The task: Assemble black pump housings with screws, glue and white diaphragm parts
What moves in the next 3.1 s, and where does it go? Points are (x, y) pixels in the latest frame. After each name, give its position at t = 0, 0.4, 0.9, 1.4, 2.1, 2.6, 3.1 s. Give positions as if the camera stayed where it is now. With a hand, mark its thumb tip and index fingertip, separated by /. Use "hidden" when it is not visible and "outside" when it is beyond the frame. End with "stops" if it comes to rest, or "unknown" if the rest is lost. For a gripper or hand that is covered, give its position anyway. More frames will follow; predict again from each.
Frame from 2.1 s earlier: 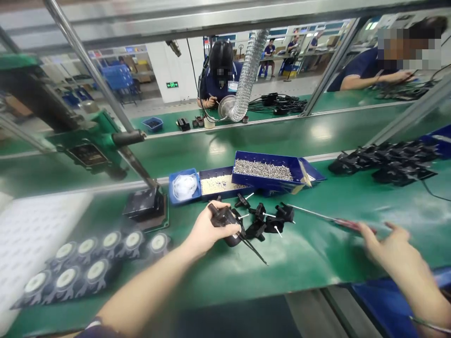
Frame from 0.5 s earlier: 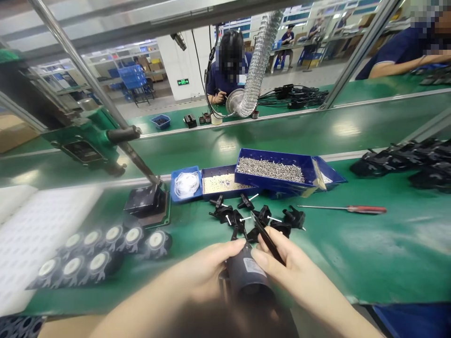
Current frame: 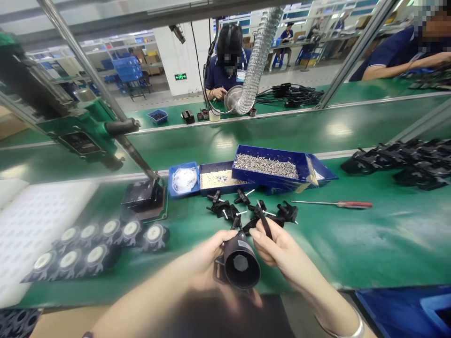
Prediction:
black pump housing: (240, 260) (243, 265) (241, 266) (243, 271) (243, 270) (239, 271) (232, 265)
black tweezers: (264, 223) (261, 226) (262, 223) (258, 228) (263, 229) (261, 237) (264, 226)
left hand: (234, 229)/(256, 266) (238, 234)/(255, 266) (236, 233)/(255, 271) (241, 238)/(255, 270) (243, 245)/(249, 247) (241, 244)/(249, 251) (227, 232)/(250, 274)
right hand: (253, 229)/(263, 239) (245, 233)/(260, 240) (251, 236)/(263, 242) (247, 241)/(261, 245) (252, 246)/(265, 249) (248, 251)/(263, 255) (249, 237)/(261, 241)

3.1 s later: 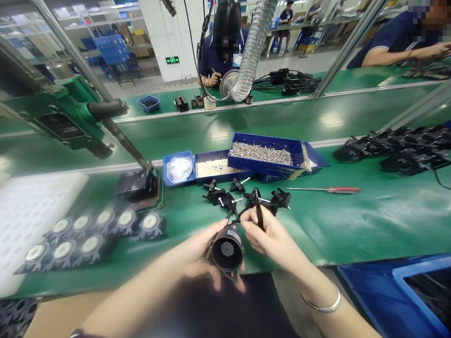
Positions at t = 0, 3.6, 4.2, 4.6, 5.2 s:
black pump housing: (228, 248) (201, 251) (206, 257) (208, 255) (222, 262)
red-handled screwdriver: (323, 190) (273, 264) (280, 271) (280, 269) (295, 289)
black tweezers: (259, 210) (232, 226) stops
left hand: (223, 218)/(245, 255) (205, 249)/(209, 234) (206, 249)/(215, 238) (212, 253)/(216, 238) (229, 279)/(227, 256)
right hand: (244, 221)/(256, 225) (307, 271)/(296, 262) (314, 282)/(299, 270) (318, 286)/(298, 263) (317, 303)/(305, 284)

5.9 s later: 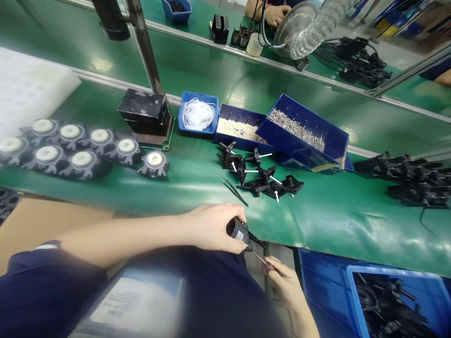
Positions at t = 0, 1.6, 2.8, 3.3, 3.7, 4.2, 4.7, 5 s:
black pump housing: (239, 232) (240, 232) (231, 212) (234, 215) (233, 218) (234, 219) (231, 213) (230, 215)
red-handled screwdriver: (264, 262) (252, 257) (320, 217) (335, 216) stops
left hand: (246, 250)/(246, 225) (244, 245)/(247, 225) (233, 222)/(237, 204) (238, 223)/(239, 208) (238, 224)/(236, 210) (234, 224)/(240, 205) (236, 219)/(233, 204) (236, 220)/(231, 207)
right hand: (266, 271)/(263, 260) (253, 265)/(249, 256) (321, 230)/(328, 224) (255, 227)/(243, 223) (249, 220)/(239, 220) (241, 220)/(241, 215) (245, 214)/(234, 211) (240, 219)/(232, 211)

